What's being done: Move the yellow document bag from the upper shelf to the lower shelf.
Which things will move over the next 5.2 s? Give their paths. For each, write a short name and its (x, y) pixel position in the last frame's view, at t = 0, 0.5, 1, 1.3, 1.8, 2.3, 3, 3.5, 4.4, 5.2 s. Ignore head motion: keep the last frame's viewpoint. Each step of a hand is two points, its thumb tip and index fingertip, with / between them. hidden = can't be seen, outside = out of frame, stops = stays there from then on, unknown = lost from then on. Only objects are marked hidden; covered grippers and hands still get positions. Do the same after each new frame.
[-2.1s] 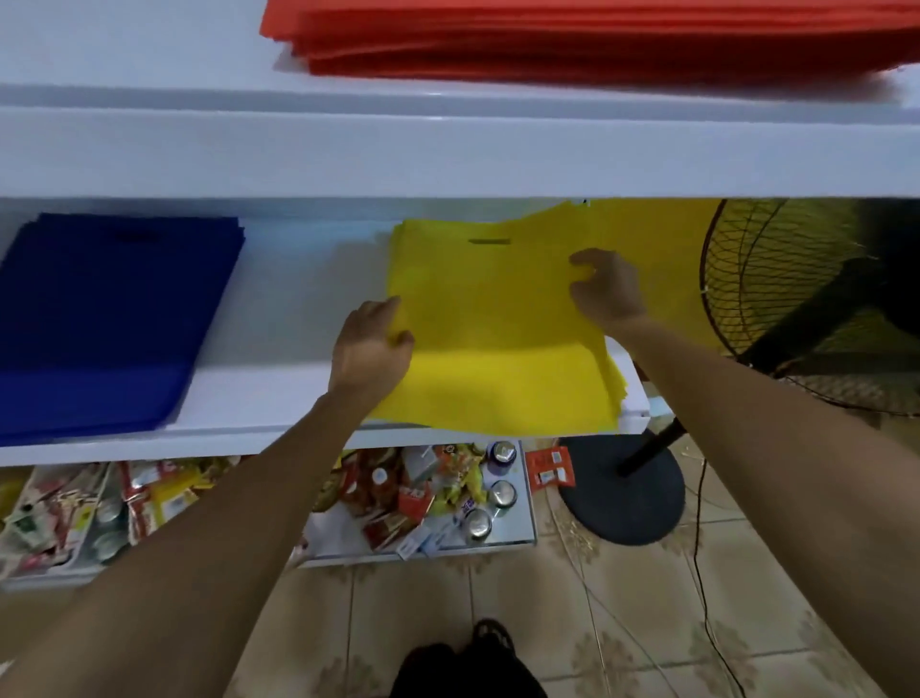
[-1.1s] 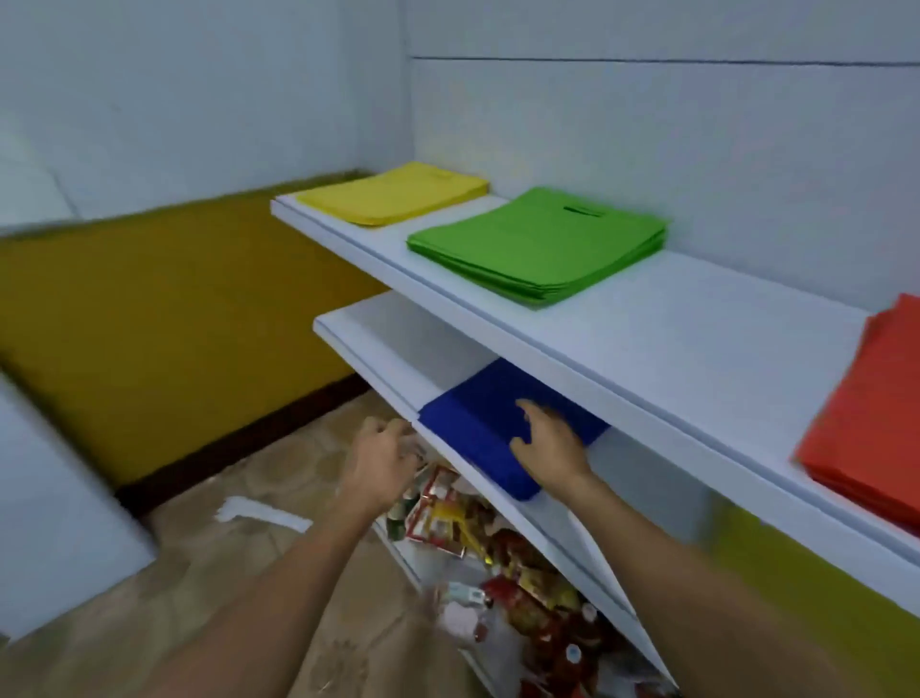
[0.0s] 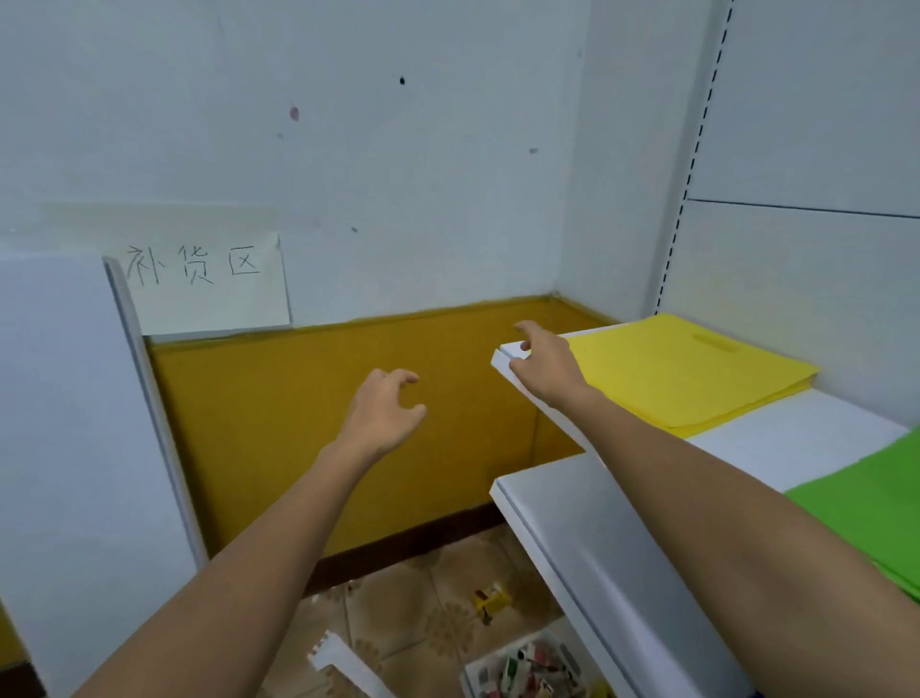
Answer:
yellow document bag: (678, 368) (678, 368) (678, 368) (678, 368) (654, 375) (656, 350) (652, 362) (637, 369) outside hidden
left hand: (425, 400)/(418, 373) (491, 323)/(488, 303) (606, 331)/(610, 318) (612, 331)/(610, 327) (604, 329)/(603, 329) (601, 328)/(604, 323) (603, 324)/(608, 310) (589, 328)/(590, 324) outside unknown
right hand: (516, 357)/(518, 322) (543, 302)/(545, 276) (720, 338)/(750, 317) (742, 356)/(777, 377) (746, 375)/(765, 385) (745, 346)/(738, 358) (743, 362)/(787, 348) (738, 355)/(761, 349) unknown

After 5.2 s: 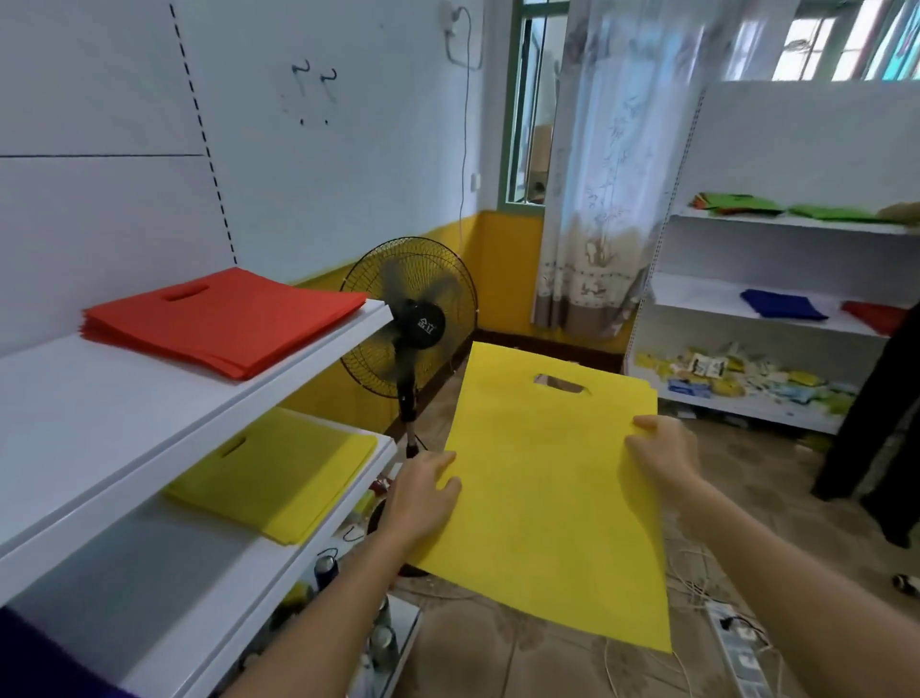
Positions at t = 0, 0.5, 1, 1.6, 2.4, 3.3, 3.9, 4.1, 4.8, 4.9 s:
yellow document bag: (553, 489) (523, 461) (396, 453) (298, 464) (270, 474) stops
left hand: (458, 472)/(452, 444) (445, 450)/(441, 436) (340, 474)/(329, 466) (262, 497)/(232, 496) (245, 510)/(222, 506) unknown
right hand: (633, 439)/(638, 418) (574, 413)/(575, 400) (417, 394)/(411, 385) (311, 412)/(300, 409) (283, 418)/(282, 419) unknown

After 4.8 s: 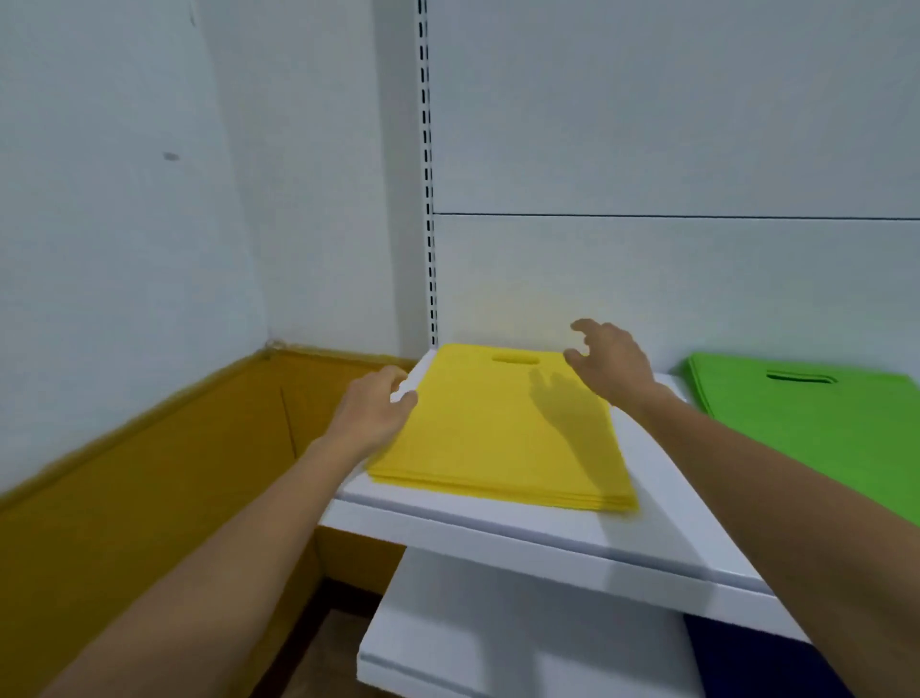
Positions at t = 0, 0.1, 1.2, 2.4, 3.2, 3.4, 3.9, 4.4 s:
yellow document bag: (503, 422) (503, 422) (503, 415) (499, 436) outside hidden hidden hidden
left hand: (410, 389)/(402, 377) (421, 380)/(408, 372) (419, 391)/(425, 398) (423, 374)/(421, 371) outside unknown
right hand: (568, 349)/(575, 325) (590, 375)/(607, 367) (589, 393)/(601, 396) (598, 385)/(598, 385) unknown

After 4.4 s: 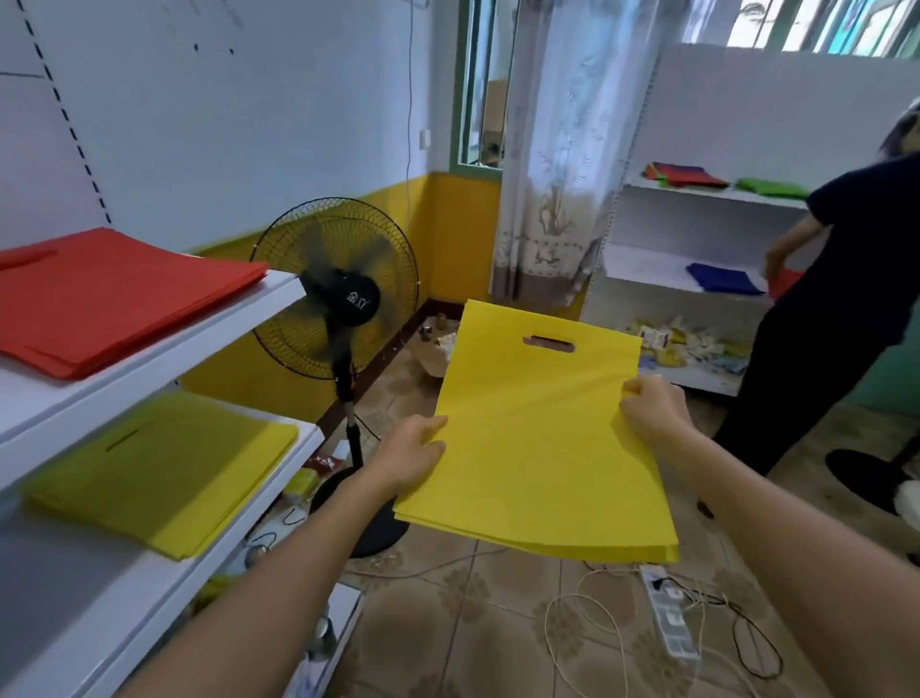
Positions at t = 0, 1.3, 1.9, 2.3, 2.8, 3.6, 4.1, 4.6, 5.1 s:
yellow document bag: (539, 436) (215, 443) (182, 504) stops
left hand: (444, 436)/(444, 408) (159, 514)/(124, 504) (132, 531)/(81, 538) outside unknown
right hand: (633, 401)/(630, 397) (222, 395)/(216, 391) (193, 424)/(180, 404) outside unknown

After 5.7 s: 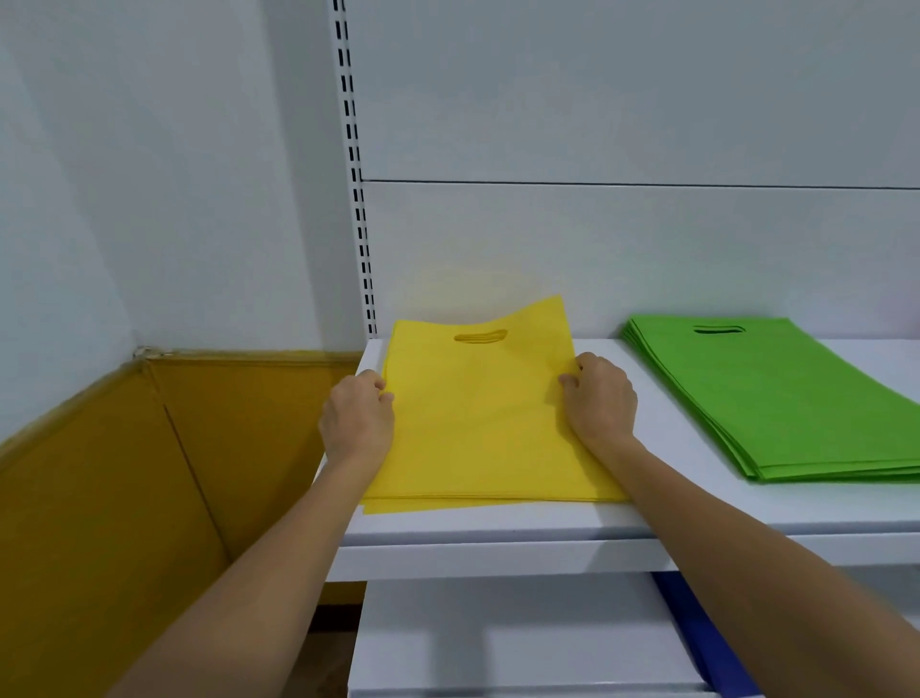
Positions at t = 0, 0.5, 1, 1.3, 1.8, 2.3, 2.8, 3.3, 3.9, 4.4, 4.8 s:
yellow document bag: (482, 410) (479, 415) (480, 411) (479, 411) (492, 425) (750, 453) outside outside outside outside outside
left hand: (382, 387)/(376, 379) (383, 389)/(380, 400) (401, 391)/(386, 371) (392, 386)/(369, 370) (374, 384)/(384, 365) (598, 396)/(619, 372) outside outside outside outside outside
right hand: (572, 370)/(580, 376) (581, 382)/(573, 380) (580, 375)/(572, 373) (572, 373)/(563, 325) (594, 356)/(572, 341) outside unknown

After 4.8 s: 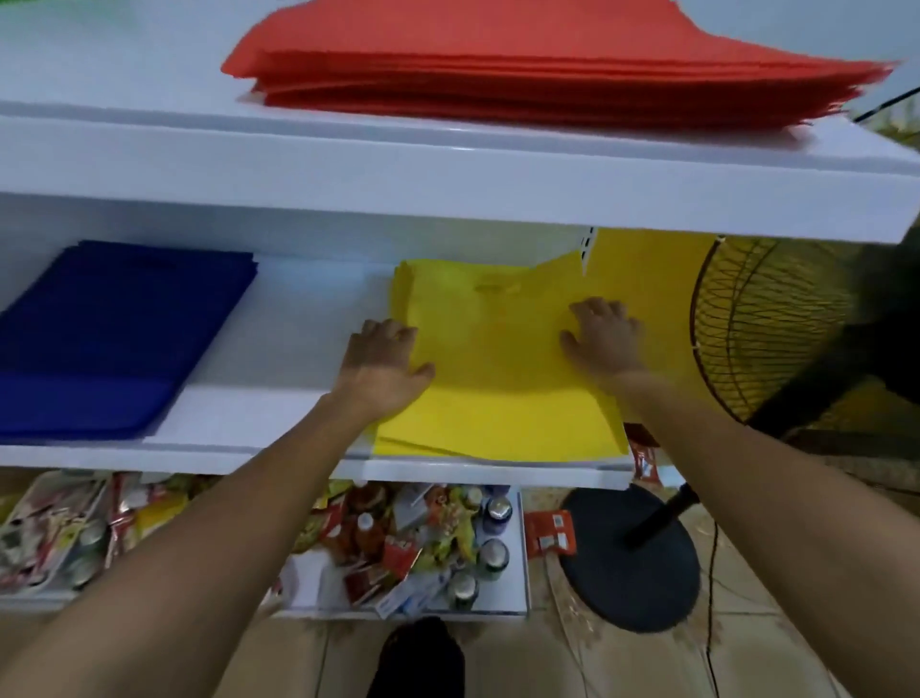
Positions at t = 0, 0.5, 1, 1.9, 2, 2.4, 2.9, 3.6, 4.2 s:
left hand: (431, 359)/(413, 326) (413, 365)/(399, 329) (206, 422)/(207, 380) unknown
right hand: (567, 329)/(576, 304) (540, 341)/(554, 320) (450, 315)/(452, 257) unknown

